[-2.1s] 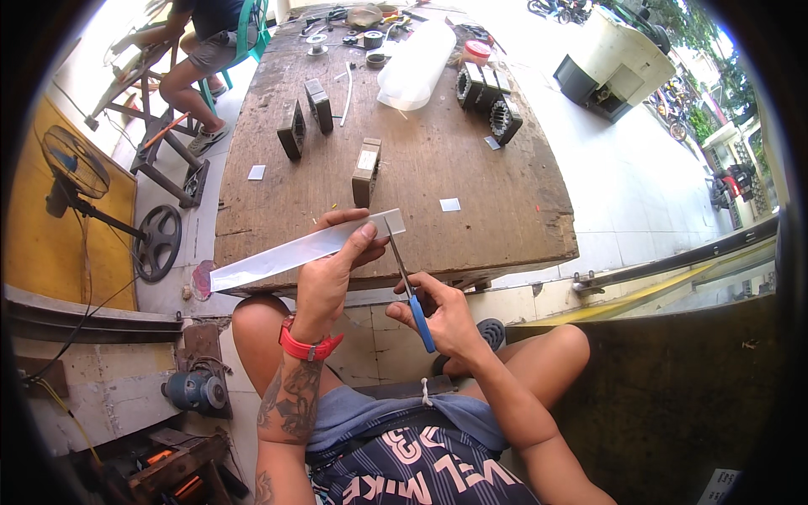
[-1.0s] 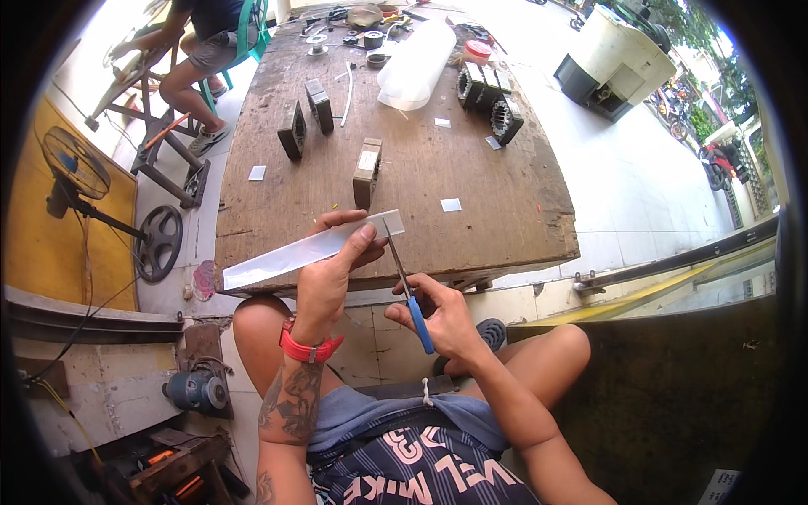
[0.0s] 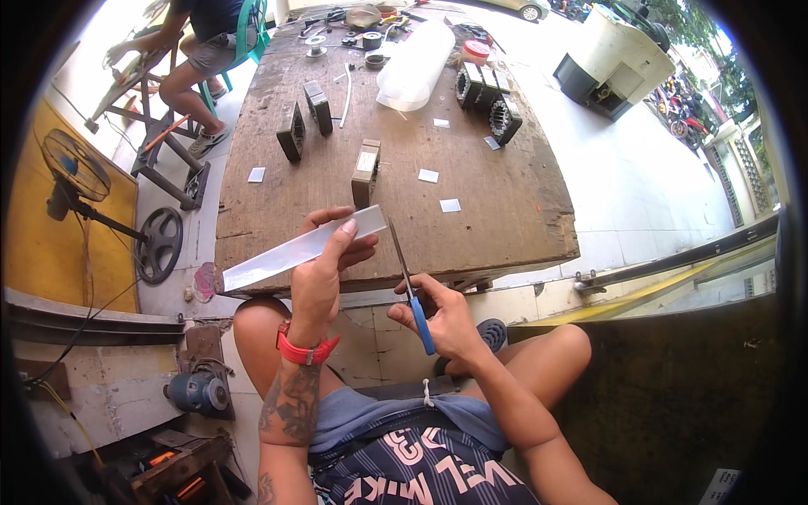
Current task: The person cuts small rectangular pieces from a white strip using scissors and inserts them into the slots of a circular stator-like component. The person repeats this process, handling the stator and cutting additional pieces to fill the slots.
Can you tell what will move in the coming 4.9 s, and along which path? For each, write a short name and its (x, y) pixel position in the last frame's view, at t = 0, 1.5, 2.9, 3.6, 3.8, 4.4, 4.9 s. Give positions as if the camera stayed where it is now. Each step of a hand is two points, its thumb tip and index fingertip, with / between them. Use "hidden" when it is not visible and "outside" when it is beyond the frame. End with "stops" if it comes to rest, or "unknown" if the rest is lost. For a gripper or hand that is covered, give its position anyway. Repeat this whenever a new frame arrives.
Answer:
white insulation strip: (304, 249) (320, 246) (330, 248) (322, 247) (330, 248) (331, 247) (319, 249)

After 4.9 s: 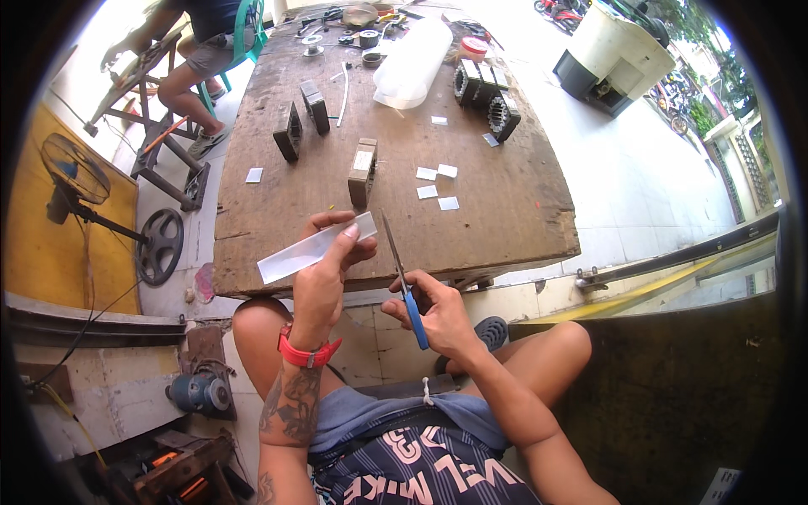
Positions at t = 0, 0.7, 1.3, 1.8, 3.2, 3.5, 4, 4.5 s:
white insulation strip: (317, 249) (332, 243) (341, 245) (333, 239) (337, 239) (338, 239) (341, 240) (327, 243)
left hand: (349, 229)/(346, 216) (355, 231)/(351, 216) (364, 237)/(359, 224) (348, 230)/(352, 219) (354, 231)/(345, 216) (355, 232)/(347, 218) (357, 232)/(349, 218) (345, 229)/(337, 212)

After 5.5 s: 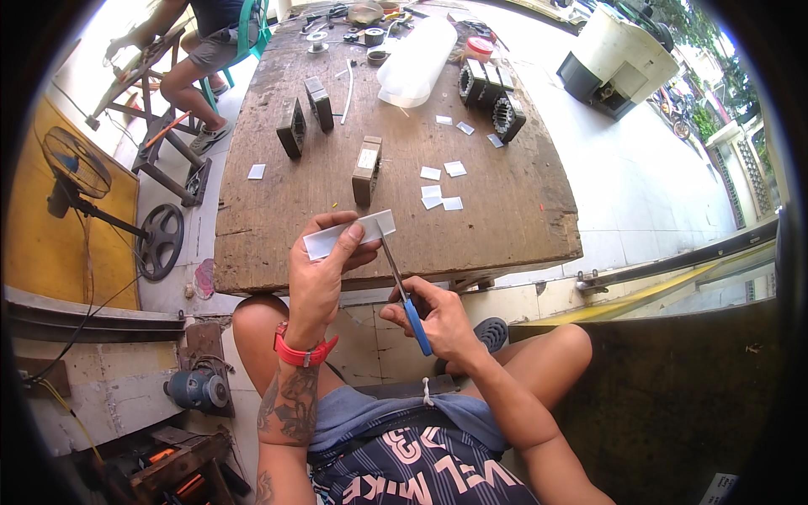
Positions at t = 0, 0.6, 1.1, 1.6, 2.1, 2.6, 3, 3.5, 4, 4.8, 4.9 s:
white insulation strip: (347, 235) (350, 228) (362, 233) (358, 238) (364, 229) (371, 230) (366, 236) (376, 230) (377, 230) (364, 238) (360, 235)

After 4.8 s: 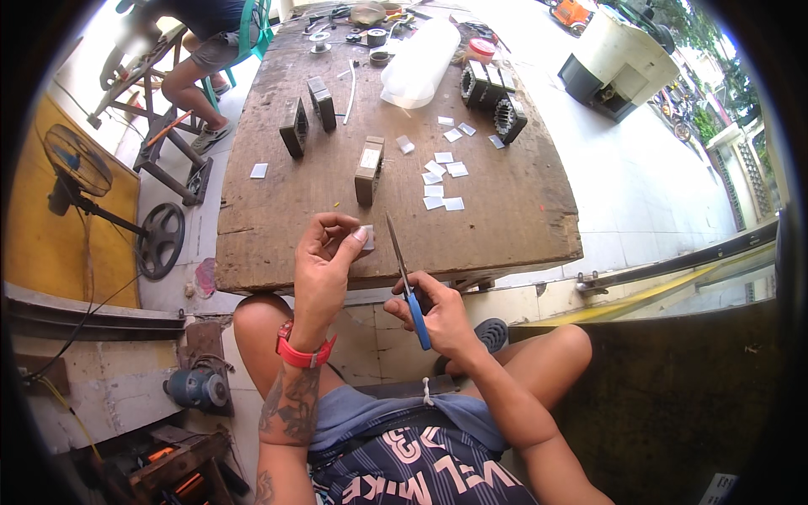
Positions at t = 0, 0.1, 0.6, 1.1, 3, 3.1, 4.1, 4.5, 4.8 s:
blue-handled scissors: (409, 290) (412, 290) (411, 295) (404, 299) (531, 215) stops
white insulation strip: (366, 237) (362, 234) (354, 224) (371, 227) hidden hidden (402, 218) (389, 224) (389, 224)
square metal stator with white label: (369, 170) (369, 170) (369, 170) (369, 170) (369, 170) (369, 170) (359, 224) (362, 229) (365, 231)
left hand: (360, 231)/(355, 216) (355, 230)/(354, 215) (345, 223)/(346, 204) (355, 229)/(355, 217) (396, 266)/(379, 221) (392, 261)/(375, 218) (314, 206)/(362, 188) (323, 207)/(368, 193) (325, 208)/(371, 197)
right hand: (383, 305)/(397, 295) (385, 305)/(399, 295) (387, 313)/(400, 297) (378, 317)/(390, 300) (412, 261)/(410, 257) (415, 256)/(414, 253) (403, 231)/(406, 208) (411, 243)/(391, 223) (419, 243)/(391, 223)

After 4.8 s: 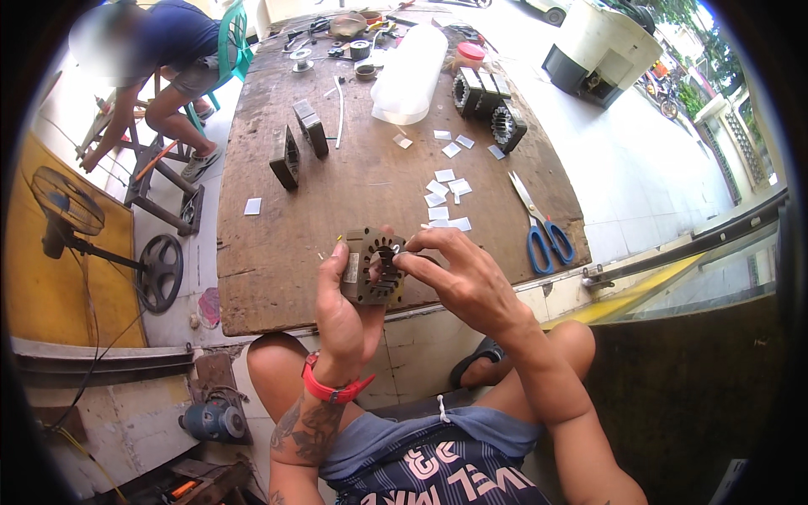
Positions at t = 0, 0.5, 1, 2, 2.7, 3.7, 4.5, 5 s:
square metal stator with white label: (374, 268) (368, 264) (381, 269) (384, 269) (394, 266) (394, 269) (386, 259) (388, 259)
left hand: (328, 246)/(375, 229) (322, 246)/(368, 224) (337, 244)/(391, 230) (341, 239)/(385, 236) (364, 251)/(379, 234) (393, 262)/(388, 241) (386, 252)/(382, 240) (383, 252)/(384, 242)
right hand: (428, 271)/(399, 255) (406, 277)/(407, 246) (413, 265)/(422, 245) (425, 281)/(411, 266) (394, 312)/(403, 219) (418, 304)/(416, 253) (386, 303)/(401, 223) (388, 307)/(404, 242)

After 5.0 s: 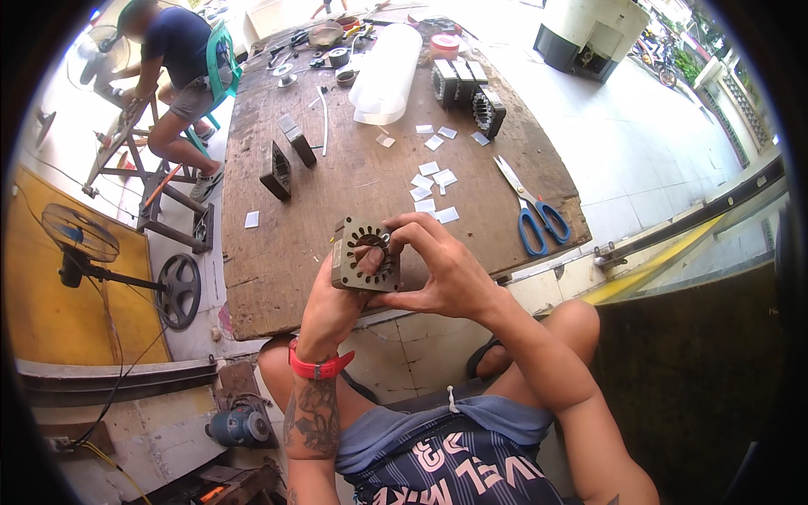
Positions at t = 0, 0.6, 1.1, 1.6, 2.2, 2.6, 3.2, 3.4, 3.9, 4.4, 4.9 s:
blue-handled scissors: (529, 205) (529, 205) (529, 205) (523, 199) (551, 208) (427, 304) (417, 310) (417, 310) (418, 307) (529, 204) (533, 198)
white insulation strip: hidden hidden (318, 227) (318, 224) (328, 228) (362, 245) (366, 245) (366, 245) (377, 249) (378, 265) (426, 259)
square metal stator with white label: (367, 255) (371, 263) (374, 226) (354, 221) stops
left hand: (371, 250)/(375, 240) (377, 254)/(371, 238) (309, 229)/(317, 225) (313, 226)/(308, 210) (317, 231)/(311, 212) (350, 246)/(344, 230) (352, 245)/(349, 231) (353, 246)/(350, 232) (365, 249)/(364, 237) (359, 259)/(370, 250) (341, 249)/(360, 254)
right hand: (380, 301)/(389, 238) (380, 302)/(373, 222) (374, 259)/(373, 185) (519, 208)/(524, 191) (559, 226)/(564, 196) (405, 329)/(417, 304) (396, 334)/(410, 304) (397, 334)/(411, 304) (398, 329)/(414, 303) (531, 216)/(543, 196) (437, 265)/(429, 251)

